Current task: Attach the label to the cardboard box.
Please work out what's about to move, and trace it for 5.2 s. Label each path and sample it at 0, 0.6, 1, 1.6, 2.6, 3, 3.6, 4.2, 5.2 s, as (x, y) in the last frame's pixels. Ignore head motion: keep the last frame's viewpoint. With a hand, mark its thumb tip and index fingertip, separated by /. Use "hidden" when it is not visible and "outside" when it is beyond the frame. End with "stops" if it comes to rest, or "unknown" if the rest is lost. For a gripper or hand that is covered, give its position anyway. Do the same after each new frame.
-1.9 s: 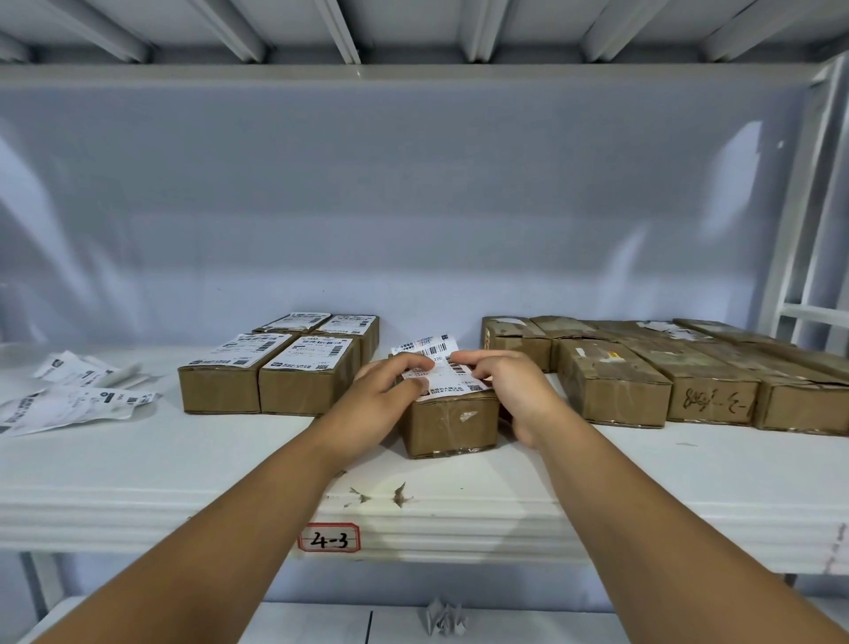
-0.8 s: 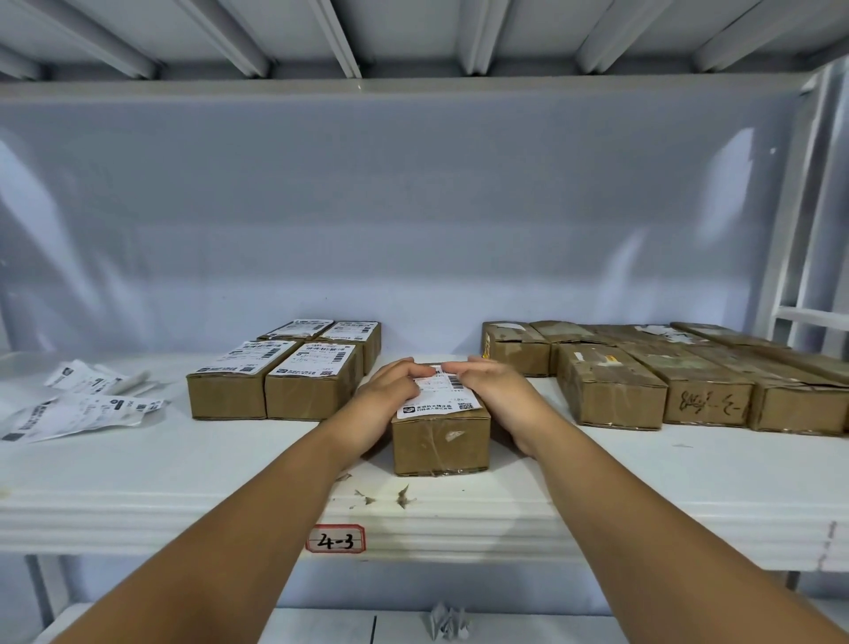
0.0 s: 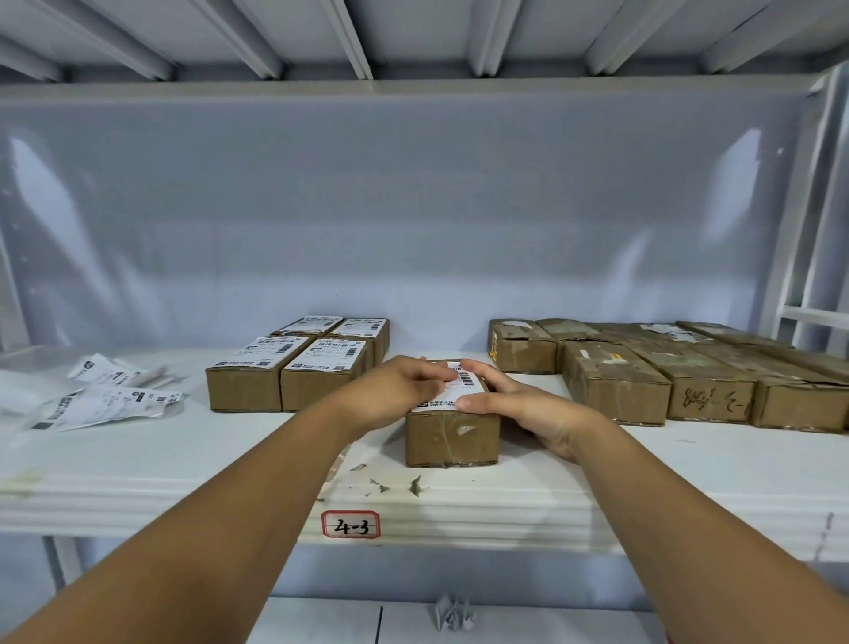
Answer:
brown cardboard box: (452, 422) (452, 424) (450, 420) (445, 384) (401, 341) stops
white shipping label: (451, 388) (453, 384) (446, 383) (446, 357) (402, 328) stops
cardboard box with yellow sticker: (521, 345) (521, 345) (521, 345) (521, 345) (521, 345) (539, 348) (499, 354) (484, 374) (453, 392)
left hand: (449, 382)/(463, 371) (459, 403)/(464, 372) (461, 398)/(433, 349) (422, 387)/(427, 355) (416, 369)/(408, 347) (432, 366)/(437, 350) (446, 377)/(448, 361) (459, 400)/(454, 351) (309, 391)/(315, 367)
right hand: (448, 414)/(446, 369) (460, 396)/(457, 365) (455, 374)/(465, 352) (452, 395)/(455, 360) (422, 356)/(419, 326) (474, 342)/(485, 309) (479, 365)/(501, 331) (467, 406)/(472, 371) (326, 379)/(304, 346)

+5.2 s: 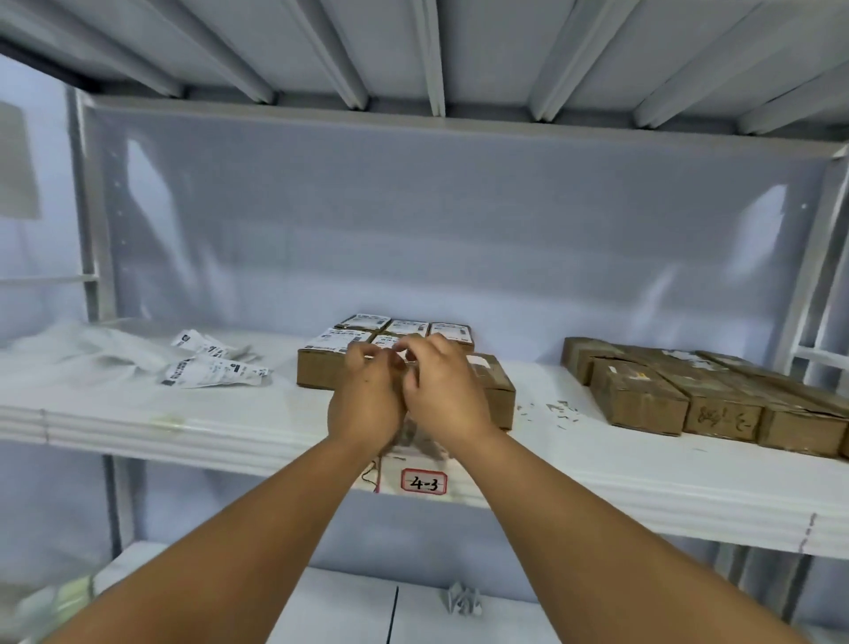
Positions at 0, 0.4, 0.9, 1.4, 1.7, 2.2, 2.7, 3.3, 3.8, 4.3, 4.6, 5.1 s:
white shipping label: (215, 373) (215, 373) (249, 376) (264, 341) (295, 330) (380, 328) (400, 310) (392, 333) (394, 323) (402, 308) (320, 316) (263, 346)
white label backing paper: hidden hidden hidden hidden hidden hidden hidden hidden (354, 356) (281, 361) (178, 296) (118, 351)
left hand: (395, 375)/(397, 357) (238, 390)/(226, 353) (230, 378)/(232, 368) (208, 386)/(216, 360) (213, 356)/(228, 337) (328, 320)/(354, 334) (394, 336)/(412, 340) (372, 360)/(391, 352) (315, 389)/(301, 377) (237, 381)/(252, 363) (193, 358)/(160, 324) (172, 381)/(156, 362)
right hand: (412, 367)/(395, 339) (296, 397)/(281, 371) (252, 381)/(245, 363) (287, 342)/(263, 342) (324, 321)/(306, 317) (424, 328)/(397, 308) (403, 324)/(405, 329) (401, 332)/(395, 326) (435, 305)/(429, 302) (424, 296)/(417, 291) (334, 320)/(330, 318) (273, 359)/(267, 359)

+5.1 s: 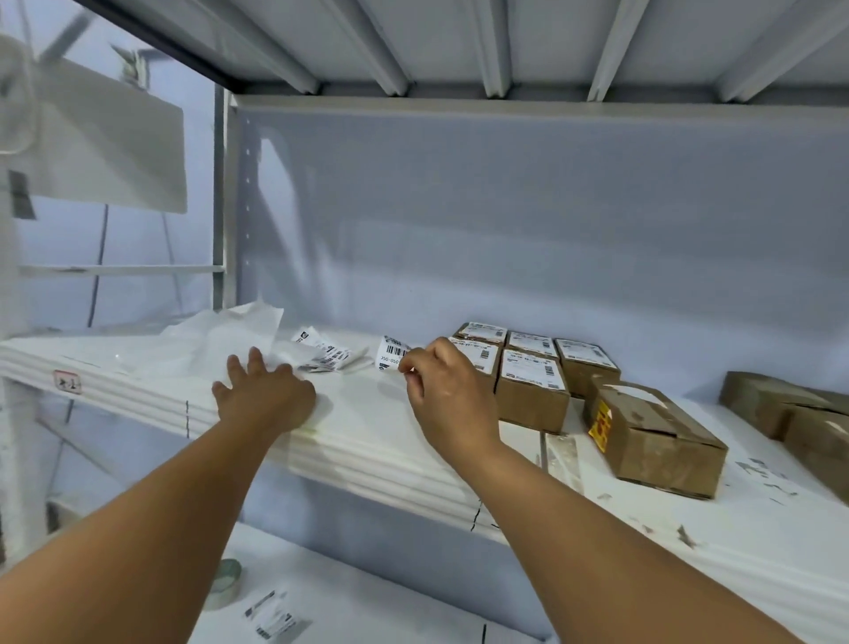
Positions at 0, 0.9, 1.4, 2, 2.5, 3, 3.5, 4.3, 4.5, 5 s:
white shipping label: (395, 355) (529, 344) (676, 351) (658, 384) (668, 386) (674, 380) (672, 382) (669, 384) (674, 388) (675, 391)
left hand: (299, 383)/(282, 360) (519, 354)/(520, 350) (626, 372)/(647, 355) (636, 400)/(639, 377) (643, 397)/(655, 378) (665, 411)/(658, 371) (659, 388)/(650, 370) (655, 410)/(653, 375) (655, 413)/(653, 377) (646, 414)/(669, 410)
right hand: (412, 372)/(404, 371) (548, 377)/(542, 371) (691, 344)/(671, 347) (682, 405)/(674, 387) (685, 415)/(676, 386) (681, 422)/(673, 389) (688, 414)/(682, 387) (681, 428)/(670, 390) (678, 423)/(673, 391) (685, 424)/(664, 401)

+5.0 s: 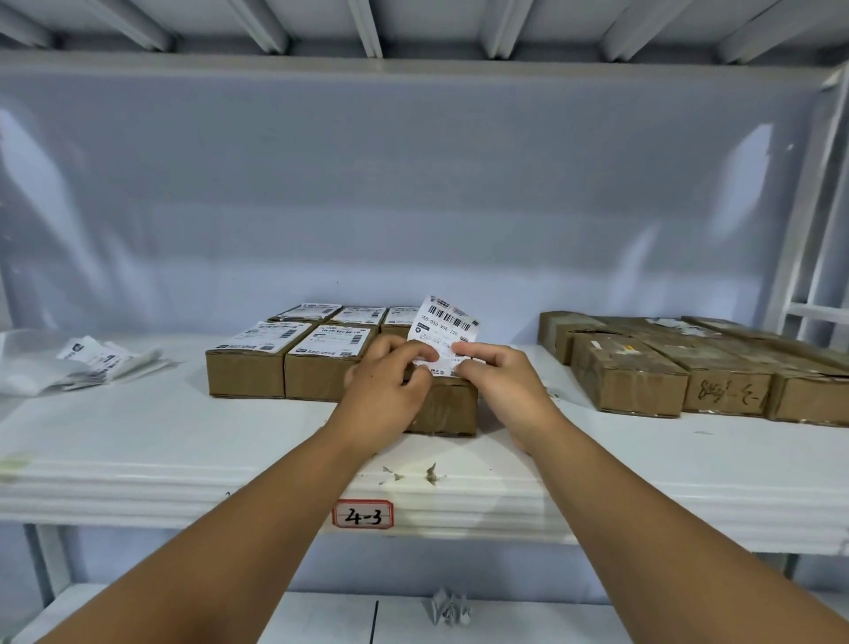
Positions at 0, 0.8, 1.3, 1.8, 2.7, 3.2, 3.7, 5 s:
cardboard box with yellow sticker: (447, 402) (447, 402) (447, 402) (447, 402) (447, 402) (447, 402) (442, 403) (426, 367)
white shipping label: (442, 336) (436, 347) (439, 348) (442, 352) (443, 370) (448, 371) (451, 374) (415, 340)
left hand: (420, 363)/(441, 355) (422, 365)/(441, 361) (420, 359)/(428, 342) (418, 358)/(428, 365) (438, 341)/(439, 362) (443, 353)/(437, 356) (471, 351)/(456, 338) (432, 373)/(431, 337)
right hand: (445, 366)/(436, 347) (452, 366)/(430, 352) (449, 365)/(427, 351) (466, 356)/(451, 356) (460, 363)/(436, 352) (457, 359)/(464, 325) (468, 353)/(458, 350) (437, 362)/(432, 346)

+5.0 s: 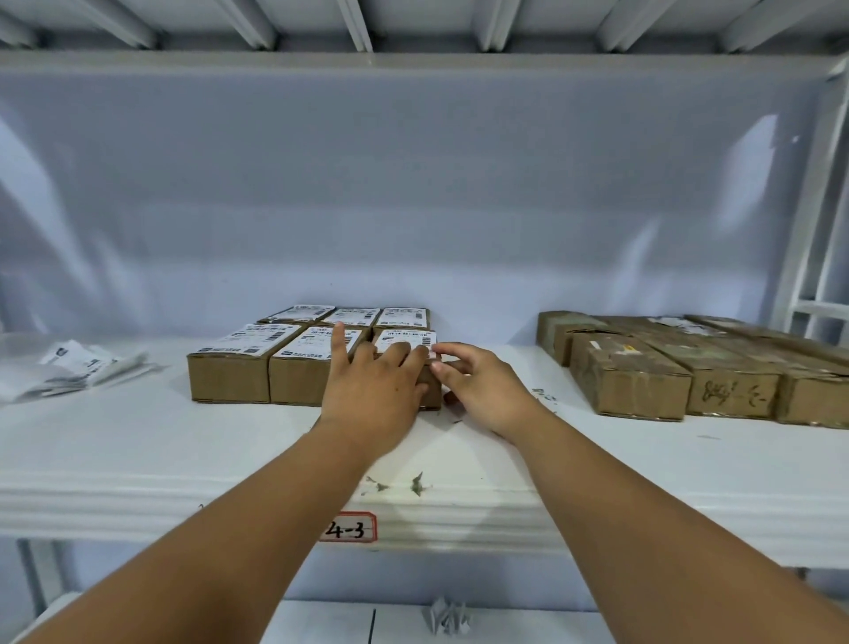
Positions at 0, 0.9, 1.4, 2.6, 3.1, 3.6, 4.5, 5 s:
cardboard box with yellow sticker: (414, 369) (404, 363) (380, 370) stops
white shipping label: (406, 341) (396, 339) (387, 340) stops
taped cardboard box with yellow sticker: (630, 376) (630, 376) (630, 376) (481, 382) (506, 386) stops
white shipping label: (77, 359) (77, 359) (77, 359) (77, 359) (77, 359) (77, 359) (101, 362) (86, 366)
left hand: (423, 376)/(422, 338) (431, 379)/(406, 346) (432, 405)/(435, 380) (473, 396)/(480, 366) (309, 368)/(315, 376) (48, 402)/(61, 386) (48, 396)/(47, 392) (62, 401)/(58, 414)
right hand: (429, 364)/(423, 347) (433, 377)/(421, 346) (498, 364)/(487, 338) (493, 374)/(470, 364) (333, 370)/(326, 369) (117, 405)/(96, 411) (68, 377)/(123, 386) (85, 368)/(105, 377)

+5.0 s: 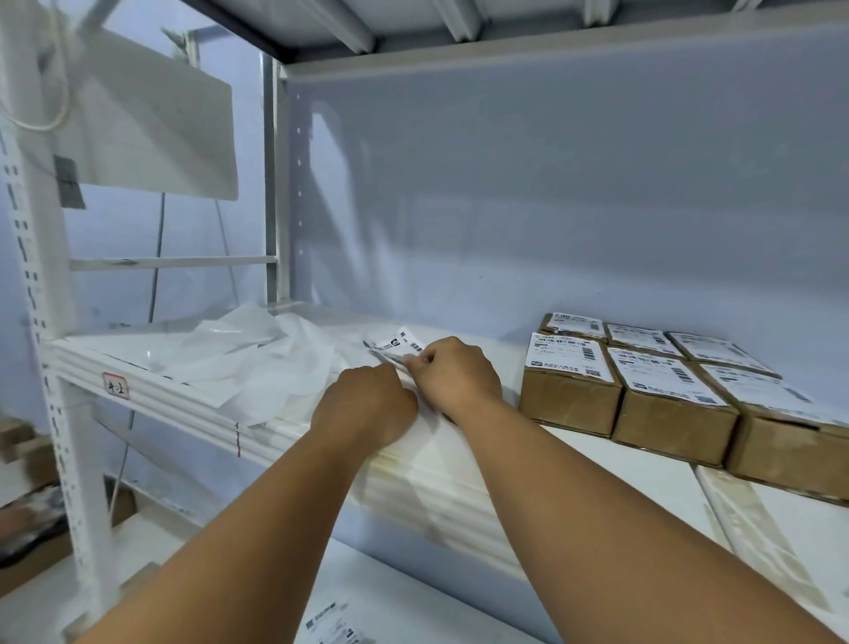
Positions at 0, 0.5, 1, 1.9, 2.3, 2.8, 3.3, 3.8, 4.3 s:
white shipping label: (394, 351) (396, 292) (553, 303) outside outside outside (819, 325) outside (845, 329)
left hand: (395, 386)/(390, 397) (401, 353)/(403, 343) (500, 348)/(501, 306) outside outside (838, 363)/outside outside outside outside
right hand: (410, 357)/(417, 366) (432, 303)/(420, 297) (648, 305)/(618, 284) outside outside outside outside outside outside

